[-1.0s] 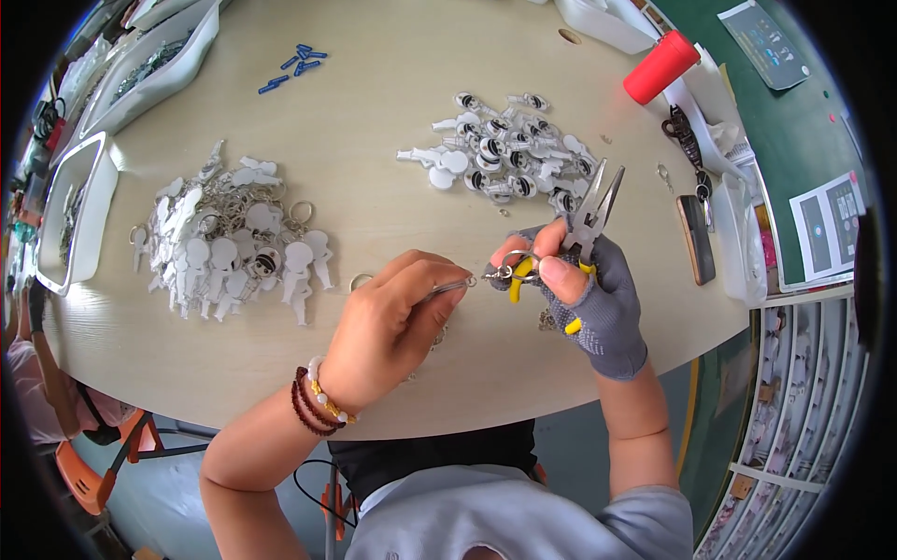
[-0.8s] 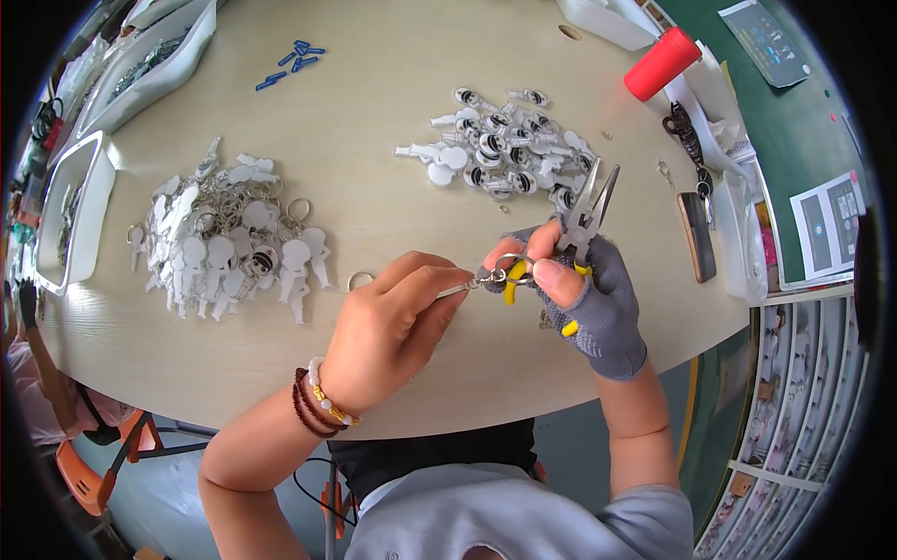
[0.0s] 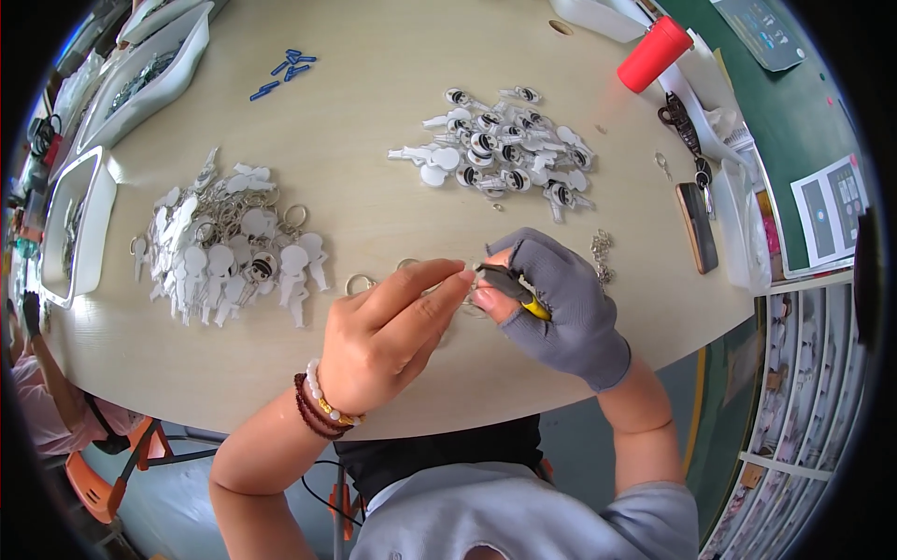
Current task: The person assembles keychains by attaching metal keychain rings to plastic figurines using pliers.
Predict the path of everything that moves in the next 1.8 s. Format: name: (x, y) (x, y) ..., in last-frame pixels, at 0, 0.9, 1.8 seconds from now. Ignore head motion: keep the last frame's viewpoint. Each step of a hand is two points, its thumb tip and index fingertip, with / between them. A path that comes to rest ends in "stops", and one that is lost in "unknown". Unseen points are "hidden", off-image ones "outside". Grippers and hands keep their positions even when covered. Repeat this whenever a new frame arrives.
yellow-handled needle-nose pliers: (513, 287) (469, 283) (459, 289)
metal keychain ring with chain: (474, 298) (433, 309) (433, 310)
left hand: (440, 305)/(462, 276) (397, 285)/(408, 257) (397, 278)/(406, 260)
right hand: (478, 301)/(492, 267) (474, 308)/(471, 244) (460, 316)/(478, 290)

